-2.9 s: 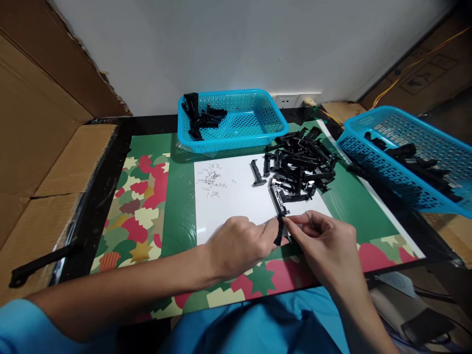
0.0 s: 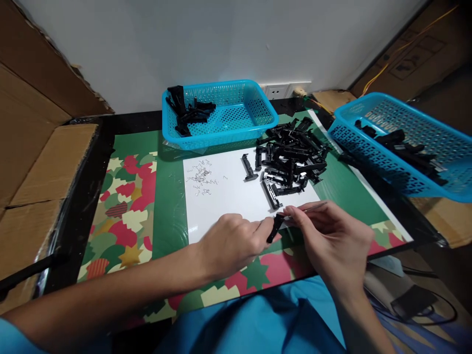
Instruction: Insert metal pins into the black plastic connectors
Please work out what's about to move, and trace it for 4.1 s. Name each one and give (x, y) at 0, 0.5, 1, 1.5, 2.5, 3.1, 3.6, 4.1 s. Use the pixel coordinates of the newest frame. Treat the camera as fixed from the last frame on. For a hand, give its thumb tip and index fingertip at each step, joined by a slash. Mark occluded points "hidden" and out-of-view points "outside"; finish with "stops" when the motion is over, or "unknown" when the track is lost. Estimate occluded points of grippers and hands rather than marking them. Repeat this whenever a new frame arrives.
black plastic connector: (275, 227) (275, 228) (255, 202) (285, 192) (285, 167) hidden hidden hidden
black plastic connector: hidden hidden hidden hidden hidden hidden (204, 112) (233, 120)
thin metal rod: (289, 215) (299, 212) hidden hidden hidden hidden hidden hidden
left hand: (272, 234)/(271, 221) (277, 236)/(272, 225) (271, 202)/(270, 205) (269, 208)/(274, 207) (261, 213)/(272, 220) (265, 229)/(281, 211) (265, 232)/(271, 217) (246, 194)/(255, 187)
right hand: (290, 209)/(296, 216) (306, 203)/(305, 209) (294, 211)/(289, 195) (307, 190)/(302, 181) (289, 157)/(280, 161) (276, 124)/(265, 128) (203, 119)/(204, 111) (247, 115)/(252, 117)

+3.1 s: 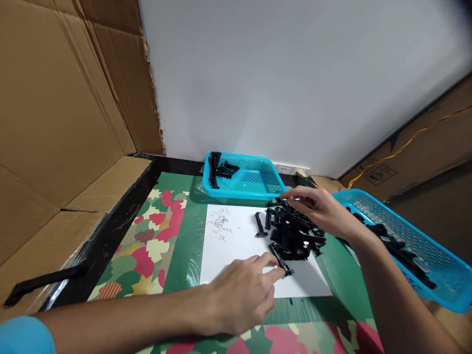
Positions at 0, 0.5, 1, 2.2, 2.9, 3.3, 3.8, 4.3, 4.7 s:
black plastic connector: hidden (232, 171) (254, 183) (275, 273) (277, 302) (279, 279) (270, 250) (273, 255) (274, 255)
left hand: (274, 291)/(289, 276) (273, 295)/(279, 280) (262, 249)/(268, 244) (284, 279)/(273, 288) (288, 312)/(259, 310) (299, 304)/(271, 302) (286, 262)/(251, 269) (289, 271)/(254, 277) (290, 273)/(255, 278)
right hand: (289, 199)/(279, 198) (230, 176)/(231, 170) (265, 183)/(268, 185) (279, 225)/(283, 230) (196, 216)/(199, 215) (218, 215)/(222, 220) (288, 243)/(290, 250) (286, 244)/(287, 251) (287, 246)/(288, 254)

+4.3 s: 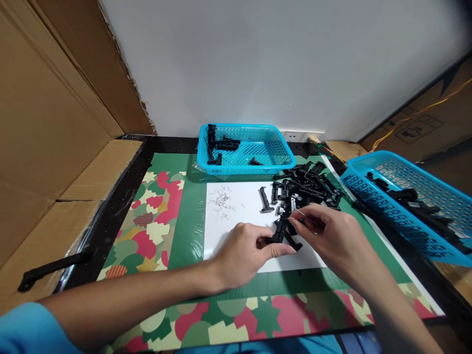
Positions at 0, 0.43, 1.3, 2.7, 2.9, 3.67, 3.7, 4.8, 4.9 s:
black plastic connector: (279, 231) (280, 231) (277, 239) (284, 264) stops
thin metal rod: hidden hidden hidden hidden hidden (306, 273) (306, 272) (310, 256) (309, 258)
left hand: (297, 248)/(258, 254) (298, 250)/(259, 255) (288, 244)/(262, 256) (288, 272)/(266, 271) stops
right hand: (293, 219)/(295, 225) (295, 220)/(296, 228) (295, 234)/(301, 245) (300, 263)/(302, 274) (299, 264)/(301, 275) (302, 270)/(296, 265) (303, 270)/(297, 264) (320, 249)/(315, 256) (319, 250)/(313, 255)

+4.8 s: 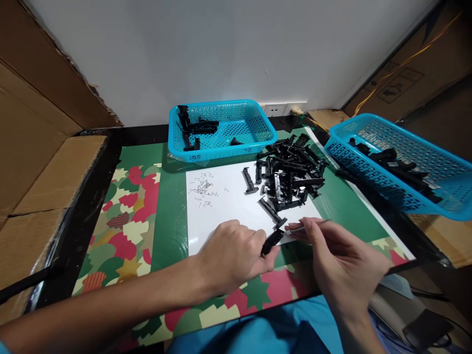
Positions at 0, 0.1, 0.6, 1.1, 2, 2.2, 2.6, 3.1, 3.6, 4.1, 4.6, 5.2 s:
black plastic connector: (271, 241) (272, 241) (272, 241) (272, 241) (282, 229) (298, 207) (291, 173) hidden hidden hidden hidden hidden
black plastic connector: (236, 143) (236, 143) (236, 143) (236, 143) (236, 143) (236, 143) (236, 143) (236, 143) (247, 139) (253, 204) (264, 235) (262, 235)
left hand: (275, 247)/(254, 251) (274, 248)/(255, 252) (269, 246)/(254, 251) (271, 246)/(253, 251) (273, 234)/(265, 239) (268, 227)/(270, 200) (259, 228)/(270, 224) (260, 239)/(268, 241) (243, 196)/(249, 193) (262, 208)/(258, 195) (272, 229)/(268, 231) (283, 241)/(283, 238)
right hand: (303, 222)/(300, 228) (303, 223)/(298, 229) (303, 225)/(298, 231) (300, 227)/(298, 230) (300, 231)/(292, 221) (312, 207)/(308, 205) (290, 165)/(285, 168) (238, 137)/(235, 135) (241, 129)/(248, 133) (255, 206)/(249, 198) (236, 182)/(234, 185) (228, 184)/(229, 189)

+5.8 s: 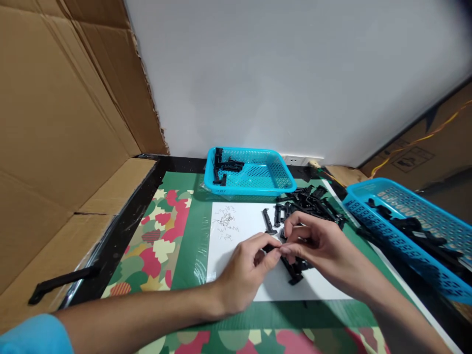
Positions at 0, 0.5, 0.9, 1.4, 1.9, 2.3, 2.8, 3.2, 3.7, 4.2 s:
black plastic connector: (270, 251) (263, 253) (262, 247) (308, 289) (306, 299) stops
left hand: (284, 249)/(289, 257) (280, 246)/(284, 261) (278, 242)/(281, 256) (310, 309)/(315, 301) (309, 329)/(311, 317) (306, 330)/(310, 317) (302, 323)/(309, 311) (300, 315)/(311, 310) (297, 318)/(309, 311) (301, 311)/(313, 315)
right hand: (278, 246)/(290, 242) (279, 249)/(284, 254) (277, 246)/(280, 255) (326, 278)/(331, 286) (317, 294)/(322, 313) (316, 296)/(320, 315) (316, 295)/(321, 315) (319, 299)/(321, 313) (317, 298)/(321, 323) (347, 288)/(331, 288)

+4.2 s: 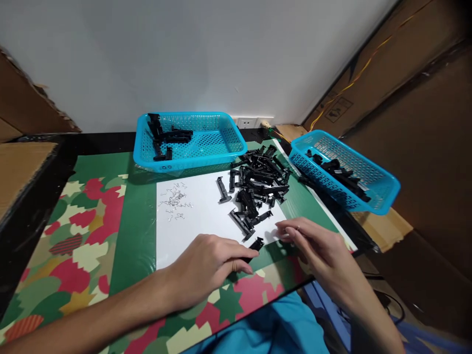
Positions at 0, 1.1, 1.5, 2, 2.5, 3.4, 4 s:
black plastic connector: (254, 248) (252, 246) (254, 245) (226, 216) (224, 204) hidden hidden
black plastic connector: hidden hidden hidden hidden hidden (176, 138) (196, 135)
left hand: (251, 261)/(262, 259) (247, 259)/(258, 255) (246, 262)/(255, 272) (228, 222)/(235, 214) (229, 223)/(232, 224) (220, 227)/(235, 226) (215, 208)/(233, 214)
right hand: (286, 229)/(276, 233) (274, 223)/(263, 234) (277, 230)/(264, 239) (255, 191)/(252, 194) (222, 193)/(229, 196) (172, 142)/(177, 145) (201, 122)/(205, 125)

